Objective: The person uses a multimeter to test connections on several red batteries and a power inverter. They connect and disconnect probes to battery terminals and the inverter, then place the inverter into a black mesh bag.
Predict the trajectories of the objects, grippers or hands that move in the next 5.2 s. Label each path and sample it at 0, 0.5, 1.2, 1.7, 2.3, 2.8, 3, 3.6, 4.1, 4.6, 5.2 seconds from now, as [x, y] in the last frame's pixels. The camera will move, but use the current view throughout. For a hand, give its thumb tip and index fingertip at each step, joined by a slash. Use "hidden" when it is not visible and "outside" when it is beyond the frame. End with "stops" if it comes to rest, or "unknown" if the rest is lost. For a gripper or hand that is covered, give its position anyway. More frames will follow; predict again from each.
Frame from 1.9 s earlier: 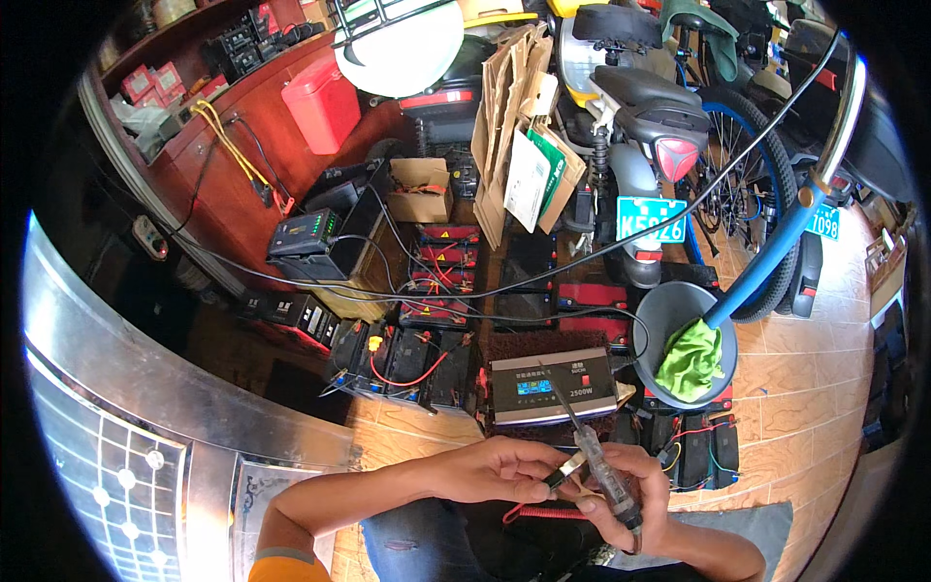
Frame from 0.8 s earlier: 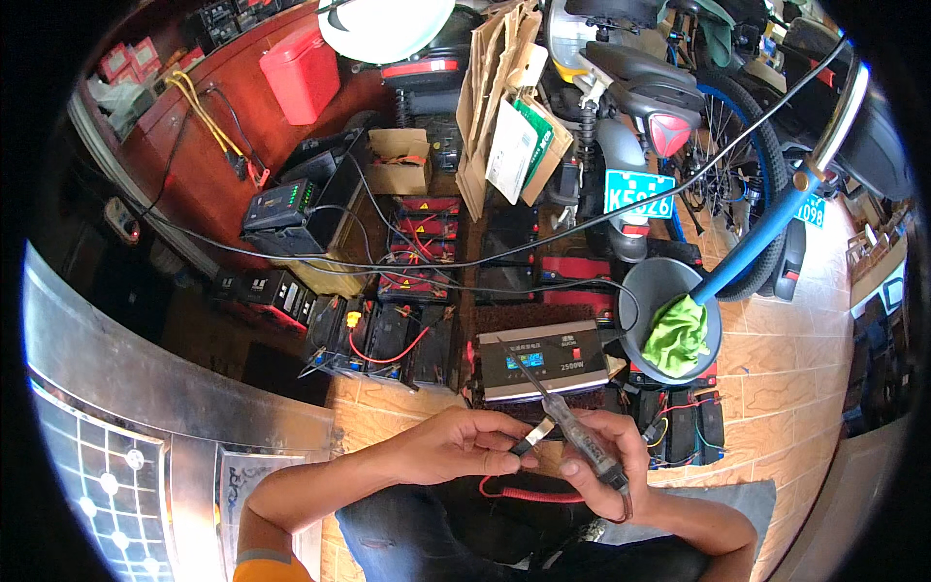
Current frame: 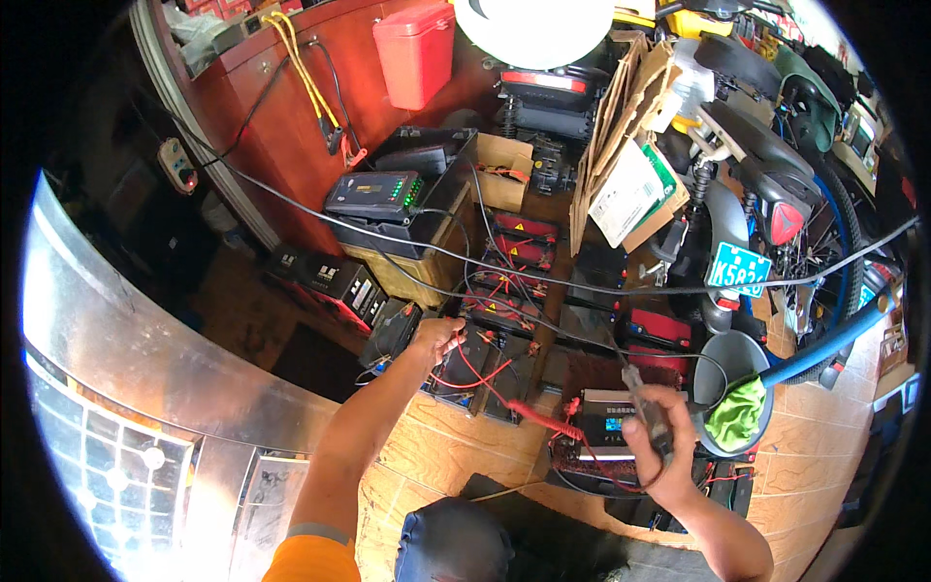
clear circuit tester pen with red coiled lead and clip: [649, 412] [589, 427] [535, 394] [537, 383] [537, 391] [536, 385] [538, 385] [536, 388] [535, 384] [540, 393] [538, 383]
left hand: [464, 321]/[461, 321] [464, 314]/[463, 323] [517, 323]/[529, 318] [520, 320]/[527, 315] [518, 320]/[531, 316] [516, 318]/[531, 315] [515, 320]/[532, 317] [520, 322]/[536, 319] [518, 322]/[533, 320] stops
right hand: [625, 423]/[642, 396] [563, 433]/[577, 405] [525, 384]/[538, 379] [525, 379]/[539, 372] [523, 381]/[535, 375] [523, 380]/[538, 372] [523, 381]/[539, 372] [522, 384]/[536, 372] [521, 385]/[536, 373] [527, 388]/[542, 378] [527, 375]/[542, 369]

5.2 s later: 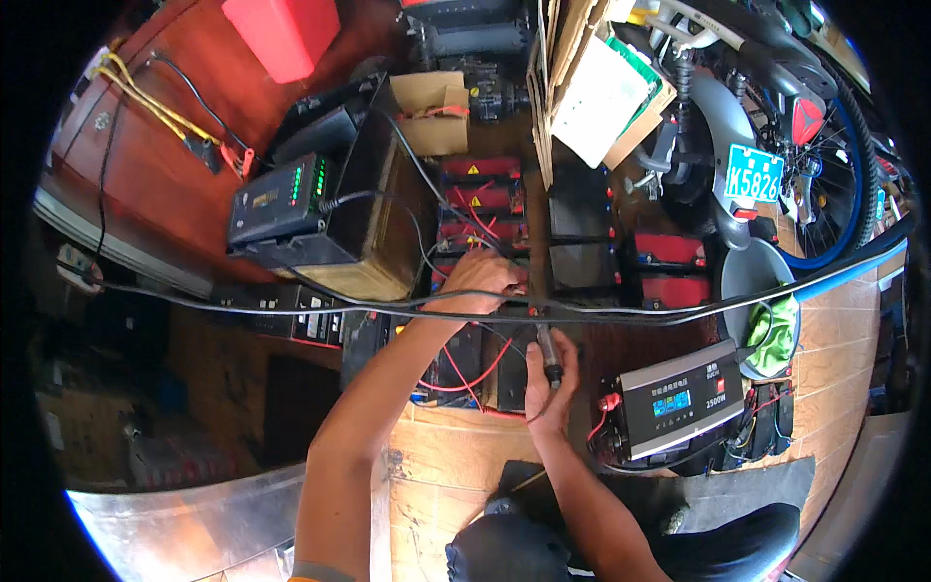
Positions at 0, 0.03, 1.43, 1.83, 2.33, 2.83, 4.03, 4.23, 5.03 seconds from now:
clear circuit tester pen with red coiled lead and clip: [548, 354] [547, 349] [539, 302] [541, 305] [540, 303] [539, 303] [591, 294] [587, 286] [580, 230]
left hand: [511, 288]/[514, 277] [511, 286]/[511, 276] [517, 244]/[516, 236] [518, 246]/[516, 237] [518, 247]/[515, 240] [516, 247]/[515, 240] [508, 248]/[506, 241] [507, 247]/[505, 243] [509, 234]/[505, 215]
right hand: [535, 351]/[549, 336] [533, 347]/[548, 333] [522, 307]/[538, 288] [522, 304]/[537, 288] [523, 311]/[541, 290] [520, 309]/[536, 292] [583, 322]/[574, 285] [579, 303]/[573, 268] [575, 239]/[575, 216]

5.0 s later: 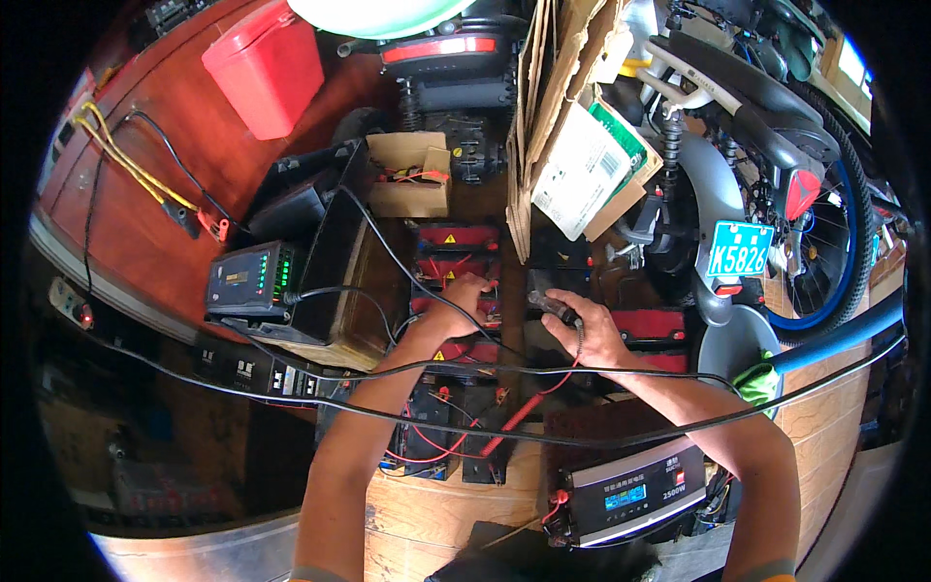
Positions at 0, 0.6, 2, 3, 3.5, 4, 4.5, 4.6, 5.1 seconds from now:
clear circuit tester pen with red coiled lead and clip: [554, 307] [541, 305] [542, 305] [549, 301] [541, 283] [533, 277] stops
left hand: [484, 306]/[481, 286] [480, 285]/[475, 281] [487, 287]/[478, 283] [484, 286]/[478, 284] [484, 287]/[478, 281] [494, 251]/[484, 248] stops
right hand: [546, 321]/[548, 296] [534, 320]/[535, 293] [537, 327]/[535, 296] [541, 315]/[542, 289] [531, 296]/[537, 270] [521, 286]/[531, 264] stops

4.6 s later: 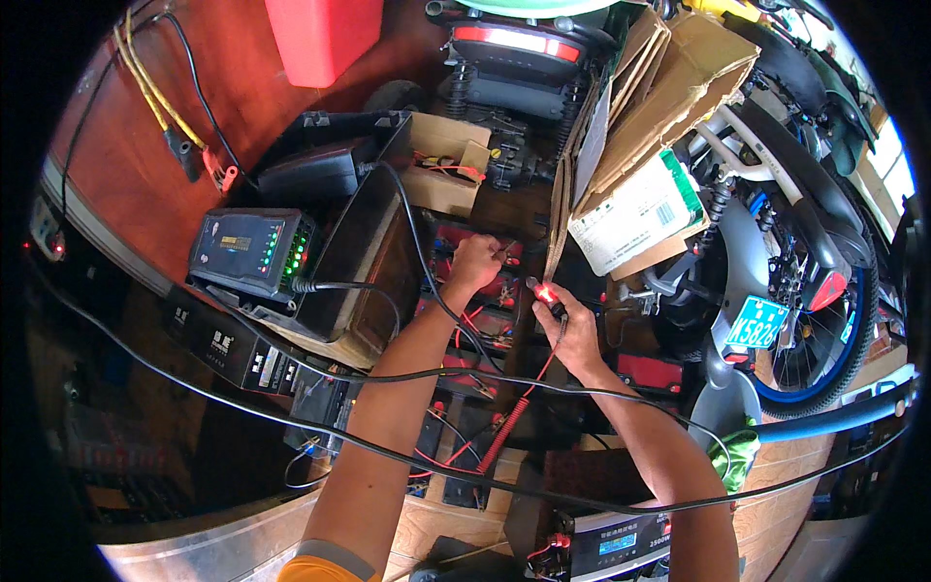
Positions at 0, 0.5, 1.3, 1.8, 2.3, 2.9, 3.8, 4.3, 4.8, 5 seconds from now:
clear circuit tester pen with red coiled lead and clip: [545, 295] [550, 297] [553, 296] [554, 298] [576, 362] [550, 443] [490, 492] [487, 513] [437, 547] [420, 530]
left hand: [503, 255]/[497, 248] [508, 259]/[501, 252] [512, 261]/[504, 255] [513, 261]/[505, 256] [510, 262]/[505, 256] [488, 271]/[494, 260] [407, 363]/[406, 372] [399, 418]/[403, 419] [397, 553]/[414, 542] [393, 530]/[398, 524]
right hand: [536, 305]/[546, 286] [539, 306]/[549, 286] [540, 308]/[549, 286] [541, 310]/[550, 289] [555, 375]/[565, 350] [539, 475]/[543, 440] outside/[494, 553] outside/[504, 543] outside/[447, 545] [457, 573]/[445, 545]

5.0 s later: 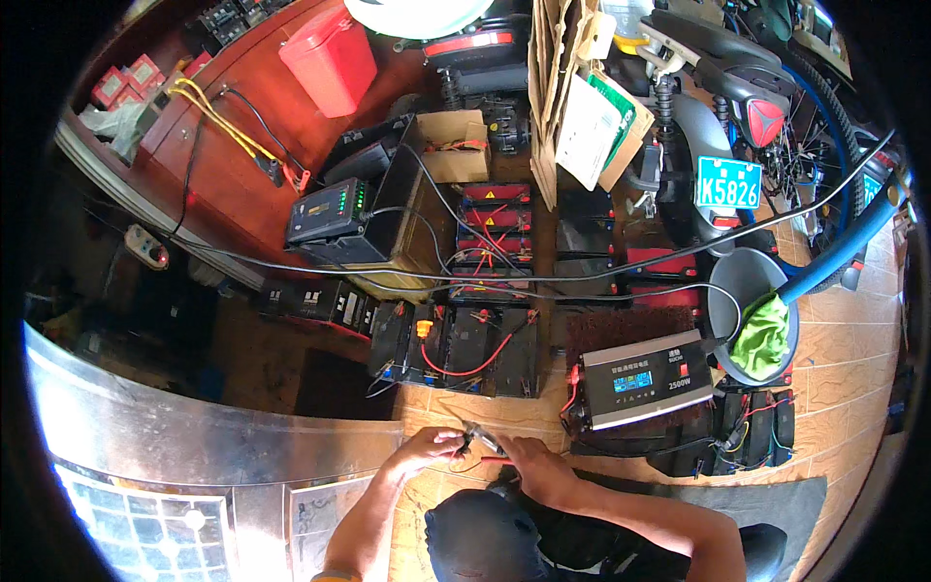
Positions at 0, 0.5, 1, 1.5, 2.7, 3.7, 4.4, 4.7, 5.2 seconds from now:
clear circuit tester pen with red coiled lead and clip: [484, 439] [505, 418] stops
bunch of red and black jumper wires: [489, 244] [489, 244] [489, 244] [489, 244] [501, 248] [509, 252] [507, 275] [509, 278] [510, 263]
left hand: [460, 441]/[467, 440] [497, 394]/[499, 386] [508, 295]/[509, 288] [505, 291]/[503, 286] [507, 205]/[509, 203] [527, 195]/[519, 191] [525, 241]/[518, 231] [525, 240]/[516, 233] [530, 216]/[518, 213]
right hand: [514, 469]/[502, 439] [545, 501]/[531, 476] [593, 387]/[588, 362] [577, 237]/[576, 240] [551, 234]/[546, 236] [528, 260]/[529, 248] [524, 296]/[532, 290] [517, 305]/[530, 292] [518, 285]/[532, 275]

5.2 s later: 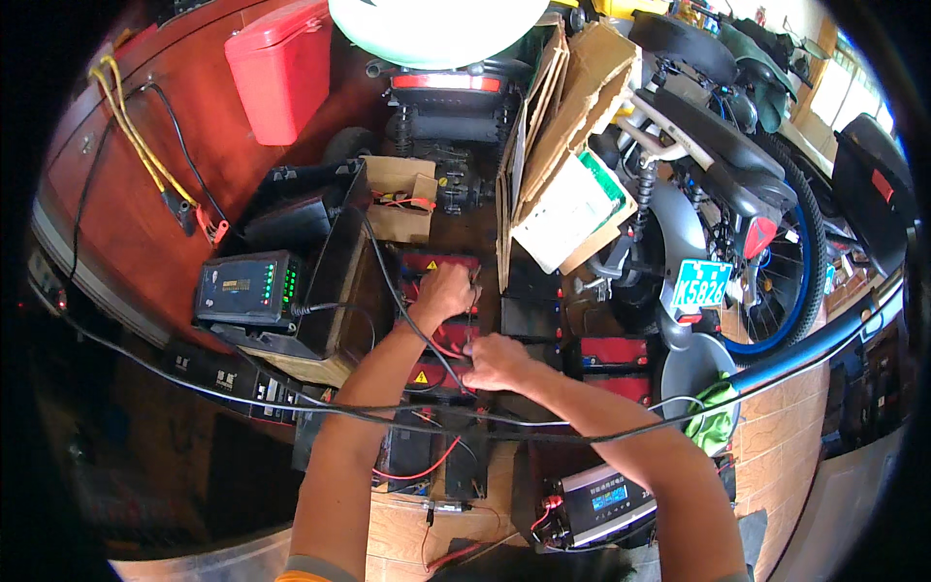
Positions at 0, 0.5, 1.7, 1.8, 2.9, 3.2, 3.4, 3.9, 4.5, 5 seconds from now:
bunch of red and black jumper wires: [454, 349] [620, 368] [702, 373] stops
thin red and black jumper wires with clips: hidden [427, 381] [424, 346] [422, 346] [420, 349] [422, 355] [421, 350] [419, 350] [424, 352] [428, 363]
left hand: [475, 294]/[462, 288] [490, 314]/[498, 299] [393, 331]/[392, 321] [393, 333]/[393, 323] [401, 332]/[400, 322] [410, 367]/[402, 370] [404, 349]/[393, 347] [411, 339]/[404, 331] [418, 339]/[404, 321] [411, 364]/[407, 357]
right hand: [464, 376]/[477, 362] [649, 413]/[653, 396] [686, 396]/[692, 371] [684, 400]/[691, 375] [455, 324]/[458, 323] [449, 322]/[448, 322] [440, 317]/[437, 314] [409, 292]/[415, 282] [411, 284]/[411, 276] [410, 304]/[413, 301]

